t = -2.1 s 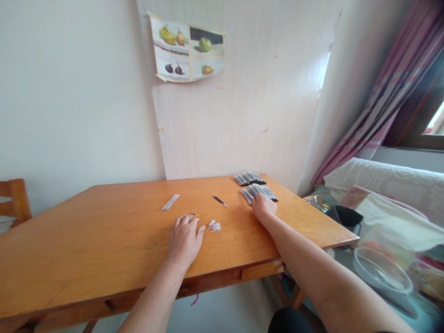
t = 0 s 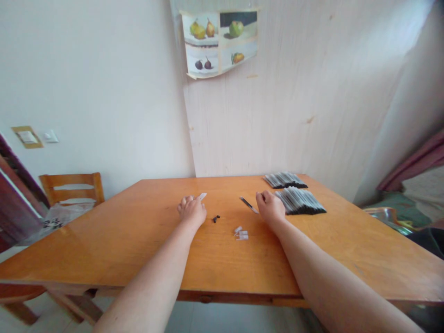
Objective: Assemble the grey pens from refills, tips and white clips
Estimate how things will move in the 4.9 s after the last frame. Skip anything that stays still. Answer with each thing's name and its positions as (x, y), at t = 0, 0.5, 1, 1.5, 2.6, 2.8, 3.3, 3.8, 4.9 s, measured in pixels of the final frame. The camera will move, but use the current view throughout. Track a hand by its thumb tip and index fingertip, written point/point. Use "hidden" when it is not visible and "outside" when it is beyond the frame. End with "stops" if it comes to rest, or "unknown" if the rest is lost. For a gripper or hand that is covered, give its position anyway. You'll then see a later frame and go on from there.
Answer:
translucent grey pen barrel: (201, 199) (207, 201) (211, 197) (203, 190) (201, 193) (201, 194) (201, 194) (215, 199) (227, 202)
black ink refill: (248, 205) (248, 205) (248, 205) (246, 205) (229, 201) (225, 206) (224, 206) (224, 204) hidden
left hand: (203, 205)/(202, 201) (205, 205)/(202, 201) (204, 204)/(203, 203) (203, 196)/(204, 195) (209, 198)/(208, 196) (209, 198)/(208, 196) (210, 199)/(209, 197) (226, 205)/(226, 204) (232, 208)/(232, 198)
right hand: (259, 194)/(260, 202) (259, 193)/(261, 202) (257, 206)/(258, 208) (256, 209)/(258, 211) (242, 210)/(244, 214) (240, 213)/(240, 217) (240, 214)/(241, 217) (238, 210)/(237, 205) (239, 206)/(241, 206)

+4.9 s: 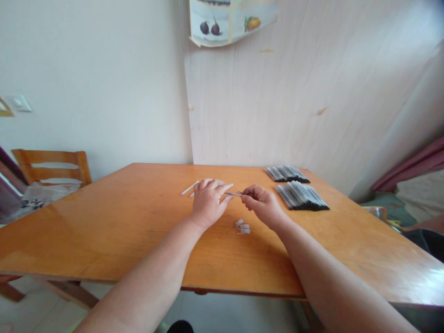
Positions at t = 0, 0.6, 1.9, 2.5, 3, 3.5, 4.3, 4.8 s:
translucent grey pen barrel: (230, 193) (211, 180) (218, 184) (227, 190) stops
left hand: (234, 200)/(235, 189) (214, 185)/(214, 185) (217, 189)/(219, 188) (224, 194)/(226, 194) (225, 195)/(227, 194) (225, 195)/(227, 195) stops
right hand: (242, 198)/(244, 198) (245, 201)/(244, 202) (236, 193)/(236, 191) (239, 187)/(239, 185) (238, 189)/(238, 187) (237, 190)/(237, 188) (237, 188)/(242, 198) (238, 189)/(239, 193)

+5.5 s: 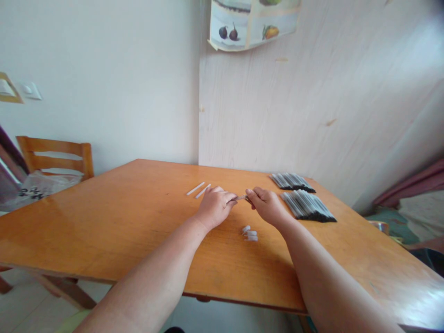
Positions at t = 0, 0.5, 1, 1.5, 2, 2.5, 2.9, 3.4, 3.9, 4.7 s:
translucent grey pen barrel: (237, 199) (237, 198) (240, 197) (240, 199) (227, 186) (219, 188) (218, 188) (217, 186) (219, 187) (221, 189)
black pen tip: (247, 198) (247, 198) (250, 191) (249, 193) (232, 175) (222, 170) (218, 170) (204, 174) (205, 176) (208, 179)
translucent white clip cap: (246, 228) (246, 228) (246, 228) (246, 228) (246, 228) (245, 229) (241, 224) (242, 204) (236, 200) (234, 196)
left hand: (236, 203)/(238, 202) (236, 203)/(238, 201) (237, 197)/(236, 209) (239, 204)/(237, 207) (228, 191)/(227, 194) (223, 186)/(222, 188) (221, 186)/(220, 188) (221, 184)/(217, 186) (224, 186)/(220, 187) (227, 188)/(223, 190)
right hand: (249, 191)/(252, 204) (248, 192)/(252, 203) (251, 189)/(252, 199) (251, 189)/(252, 199) (246, 194)/(244, 199) (250, 225)/(248, 225) (246, 225)/(245, 225) (241, 207)/(242, 207) (237, 203)/(239, 205) (240, 202)/(240, 203)

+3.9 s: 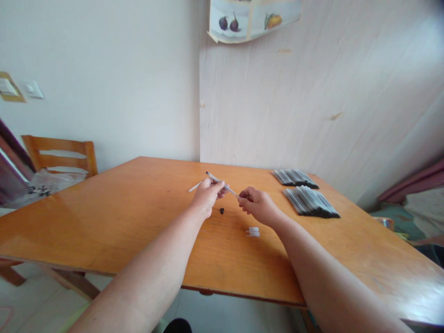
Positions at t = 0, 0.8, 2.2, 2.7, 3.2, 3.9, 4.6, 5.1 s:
translucent grey pen barrel: (220, 183) (222, 185) (234, 192) (237, 194) (251, 180) (309, 193) (317, 198) hidden
black pen tip: (207, 173) (209, 176) (244, 187) hidden hidden hidden hidden hidden
translucent white clip cap: (237, 196) (236, 193) hidden hidden (239, 173) hidden hidden hidden
left hand: (225, 182)/(222, 184) (229, 185)/(225, 186) (237, 196)/(238, 196) (229, 196)/(233, 188) (213, 189)/(217, 180) stops
right hand: (239, 199)/(241, 202) (242, 198)/(242, 199) (248, 186)/(248, 193) (249, 196)/(251, 201) (263, 186)/(266, 191) (317, 196)/(316, 204) (312, 202)/(315, 208) (311, 205)/(314, 210)

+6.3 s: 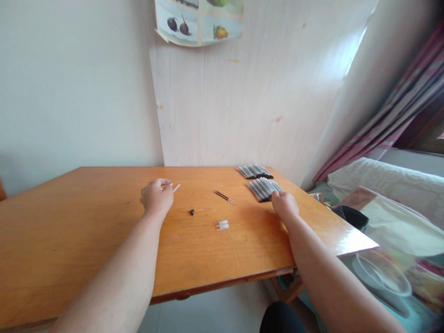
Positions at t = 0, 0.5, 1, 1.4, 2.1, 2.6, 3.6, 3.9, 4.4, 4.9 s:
translucent grey pen barrel: (176, 189) (176, 189) (176, 189) (173, 193) (171, 177) (171, 178) (177, 182) (182, 186) (188, 191) (196, 196)
black ink refill: (223, 198) (223, 198) (223, 198) (223, 198) (223, 198) (222, 198) (204, 197) (206, 196) (214, 190) (216, 190)
right hand: (276, 194)/(272, 201) (274, 193)/(271, 201) (260, 192)/(260, 202) (256, 194)/(257, 203) (233, 197)/(233, 198) (231, 202)/(231, 204) (215, 203)/(216, 206) (216, 201)/(218, 203) (226, 187)/(227, 188) (229, 184)/(231, 182)

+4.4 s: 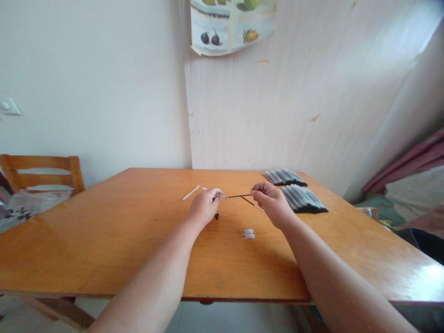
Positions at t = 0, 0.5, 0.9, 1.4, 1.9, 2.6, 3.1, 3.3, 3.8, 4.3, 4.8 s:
translucent grey pen barrel: (214, 194) (221, 200) (225, 194) (213, 187) (215, 189) (216, 190) (223, 193) (226, 197) (230, 200) stops
black ink refill: (241, 195) (243, 196) (226, 193) hidden hidden hidden hidden hidden hidden hidden hidden
black pen tip: hidden hidden hidden (217, 216) (230, 218) (246, 221) (244, 197) (243, 193) (241, 196) (240, 198) (240, 200)
black pen tip: hidden hidden hidden (216, 219) (225, 218) (236, 217) stops
left hand: (221, 199)/(223, 196) (227, 202)/(231, 203) (227, 199)/(229, 198) (217, 190)/(219, 190) (218, 192)/(219, 193) (219, 194)/(220, 195) (225, 198)/(227, 196) (230, 200)/(233, 199) (232, 204)/(234, 204) stops
right hand: (253, 193)/(254, 193) (257, 190)/(259, 187) (256, 185)/(255, 190) (228, 220)/(215, 214) (231, 219)/(227, 221) (249, 220)/(248, 217) (246, 203)/(247, 202) (246, 197)/(245, 196) (243, 199)/(245, 198) (242, 201)/(243, 199) (243, 202)/(243, 201)

